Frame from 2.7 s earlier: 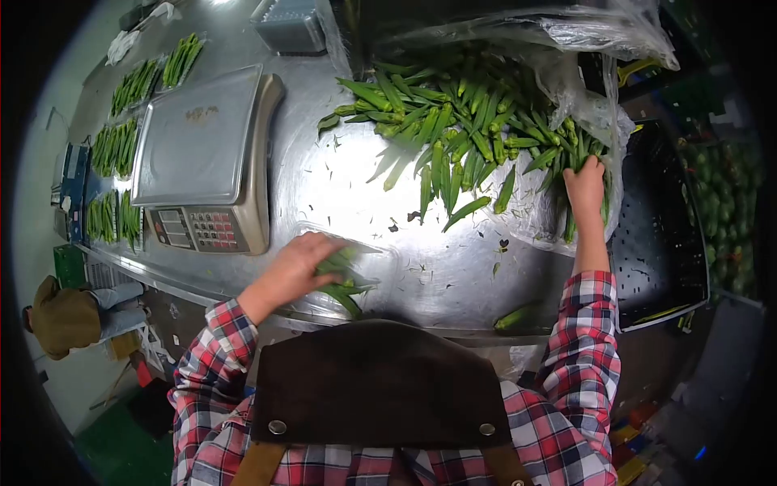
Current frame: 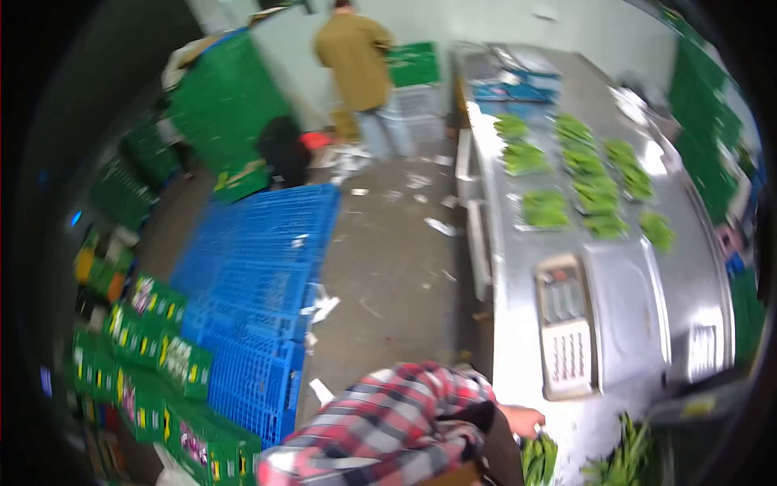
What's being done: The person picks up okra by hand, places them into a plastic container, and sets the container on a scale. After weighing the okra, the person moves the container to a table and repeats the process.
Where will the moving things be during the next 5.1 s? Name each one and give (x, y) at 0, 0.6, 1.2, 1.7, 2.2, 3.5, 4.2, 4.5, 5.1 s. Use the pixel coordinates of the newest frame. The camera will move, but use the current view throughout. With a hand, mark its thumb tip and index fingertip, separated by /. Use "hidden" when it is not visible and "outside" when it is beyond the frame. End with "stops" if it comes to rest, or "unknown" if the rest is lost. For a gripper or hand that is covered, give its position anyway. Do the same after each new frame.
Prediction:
clear plastic okra tray: hidden (616, 378) (626, 360) (626, 360) (628, 365) (596, 373) (578, 471) outside outside
single okra pod: hidden (617, 436) (605, 452) (644, 429) (613, 428) (637, 404) outside outside outside

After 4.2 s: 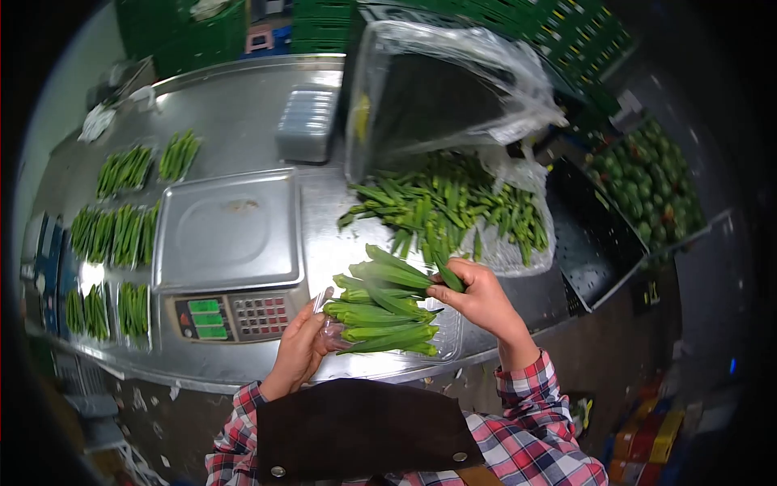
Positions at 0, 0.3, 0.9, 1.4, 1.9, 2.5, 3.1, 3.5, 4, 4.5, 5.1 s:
clear plastic okra tray: (388, 310) (451, 315) (458, 311) (447, 314) (345, 261) (110, 323) (106, 331) (103, 320) stops
clear plastic okra tray: hidden hidden hidden hidden hidden hidden hidden hidden (301, 109) (333, 203) (389, 342)
single okra pod: (448, 276) (509, 292) (522, 292) (514, 291) (489, 278) (357, 236) (317, 232) (223, 334) (234, 333) (283, 337) (351, 338)
left hand: (319, 316)/(331, 295) (383, 311)/(393, 293) (412, 304)/(416, 284) (400, 305)/(404, 282) (278, 297)/(278, 269) (110, 362)/(104, 351) (107, 369)/(108, 367) (253, 348)/(252, 322) (254, 352)/(258, 339) unknown
right hand: (432, 292)/(438, 283) (494, 302)/(500, 297) (510, 301)/(514, 289) (499, 296)/(506, 283) (473, 280)/(475, 279) (338, 241)/(345, 245) (302, 239)/(307, 238) (209, 335)/(206, 328) (300, 144)/(300, 130) unknown

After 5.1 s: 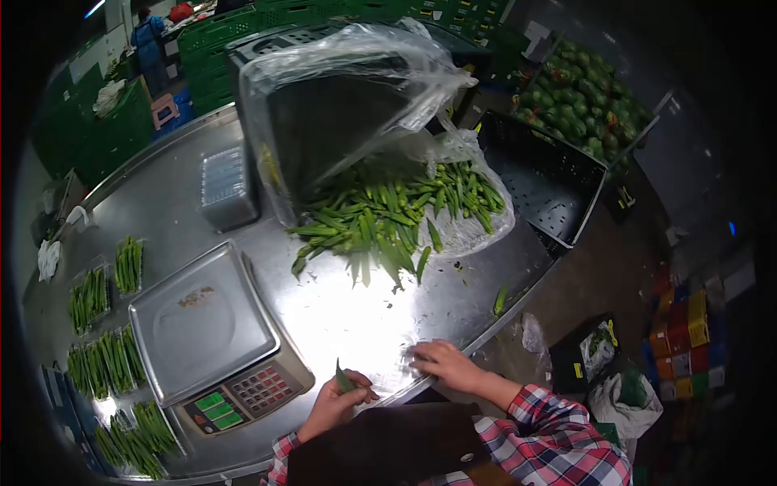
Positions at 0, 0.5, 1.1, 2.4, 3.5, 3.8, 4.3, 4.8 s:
clear plastic okra tray: (386, 364) (355, 353) stops
single okra pod: (345, 382) (398, 340) (392, 288) hidden hidden hidden hidden hidden
bunch of okra pods: hidden hidden hidden (399, 272) (368, 325) (350, 358) (338, 359) (338, 359)
small okra pod: hidden hidden hidden hidden hidden hidden (348, 240) (506, 160)
left hand: (362, 393)/(366, 383) (413, 334)/(416, 328) (392, 275)/(396, 270) (399, 259)/(392, 249) (377, 315)/(374, 309) (364, 357)/(339, 361) (360, 316)/(345, 306) (366, 303)/(364, 296)
right hand: (425, 370)/(418, 363) (415, 225)/(414, 221) (407, 224)/(419, 229) (382, 197)/(395, 199) (398, 321)/(400, 318) (375, 317)/(379, 314) (358, 234)/(364, 238) (454, 199)/(453, 202)

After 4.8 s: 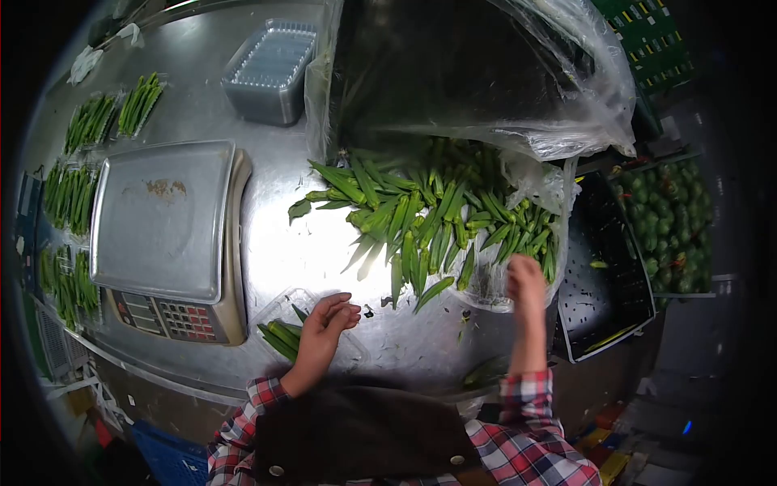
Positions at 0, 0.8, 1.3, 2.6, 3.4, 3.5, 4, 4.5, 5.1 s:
bunch of okra pods: hidden (321, 285) (320, 287) (314, 293) (319, 372) (309, 377) (309, 362) (301, 365) (301, 365)
single okra pod: hidden hidden hidden hidden hidden (362, 198) (386, 289) (309, 325) (317, 333)
left hand: (344, 310)/(348, 297) (318, 261)/(328, 251) (318, 274)/(326, 258) (311, 297)/(319, 270) (333, 372)/(339, 340) (335, 381)/(334, 349) (322, 400)/(338, 359) (324, 396)/(316, 377) (331, 374)/(328, 360)
right hand: (519, 258)/(514, 257) (368, 196)/(385, 195) (346, 206)/(350, 196) (338, 263)/(345, 253) (374, 216)/(383, 205) (375, 215)/(383, 204) (399, 301)/(404, 291) (322, 341)/(330, 332) (383, 235)/(376, 228)

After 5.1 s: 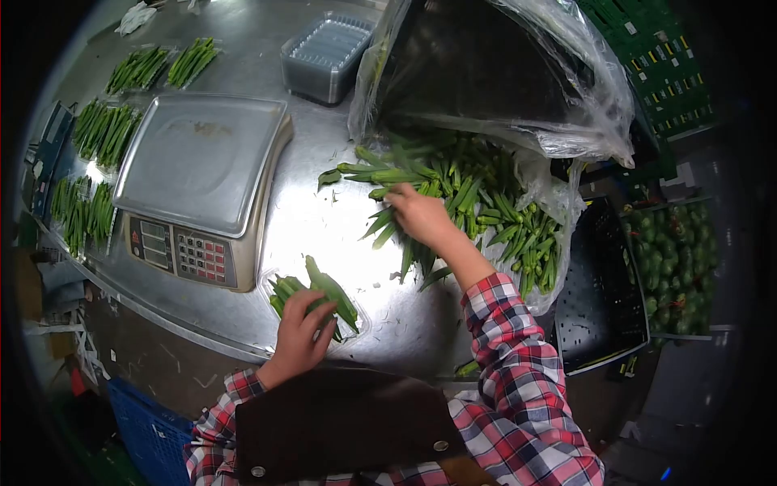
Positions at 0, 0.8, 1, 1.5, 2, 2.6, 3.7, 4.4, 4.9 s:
clear plastic okra tray: (314, 304) (314, 304) (314, 304) (316, 294) (321, 296) (321, 224) (222, 190) (222, 192) (226, 202)
bunch of okra pods: (310, 301) (310, 301) (310, 301) (310, 307) (316, 304) (307, 248) (216, 194) (212, 192) (219, 205)
single okra pod: (395, 177) (361, 170) (336, 260) (331, 281) (331, 277) (352, 192) hidden hidden hidden
left hand: (333, 325)/(334, 308) (301, 304)/(317, 285) (283, 306)/(291, 286) (306, 304)/(296, 282) (314, 309)/(300, 285) (269, 333)/(246, 299) (259, 323)/(265, 310) (212, 241)/(228, 243) (222, 268)/(226, 253)
right hand: (402, 210)/(397, 203) (373, 188)/(378, 177) (334, 255)/(342, 244) (357, 294)/(358, 282) (356, 300)/(357, 293) (385, 232)/(382, 225) (275, 155)/(283, 144) (235, 183)/(233, 168) (279, 190)/(286, 177)

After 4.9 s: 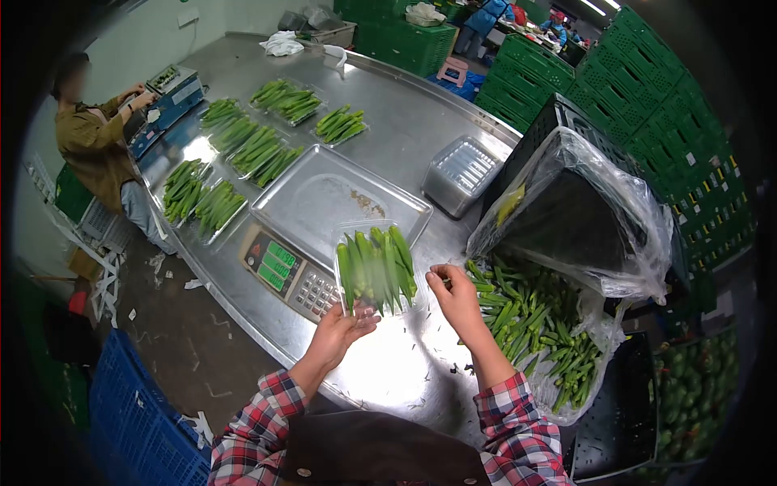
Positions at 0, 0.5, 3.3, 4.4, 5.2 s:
clear plastic okra tray: (375, 267) (252, 273) hidden hidden hidden
clear plastic crate liner: (601, 277) (601, 277) (601, 277) (600, 268) (653, 313)
bunch of okra pods: (369, 267) (247, 272) hidden hidden hidden
left hand: (355, 315)/(360, 306) (243, 325)/(248, 311) unknown
right hand: (429, 277)/(434, 270) (419, 295)/(416, 295) unknown

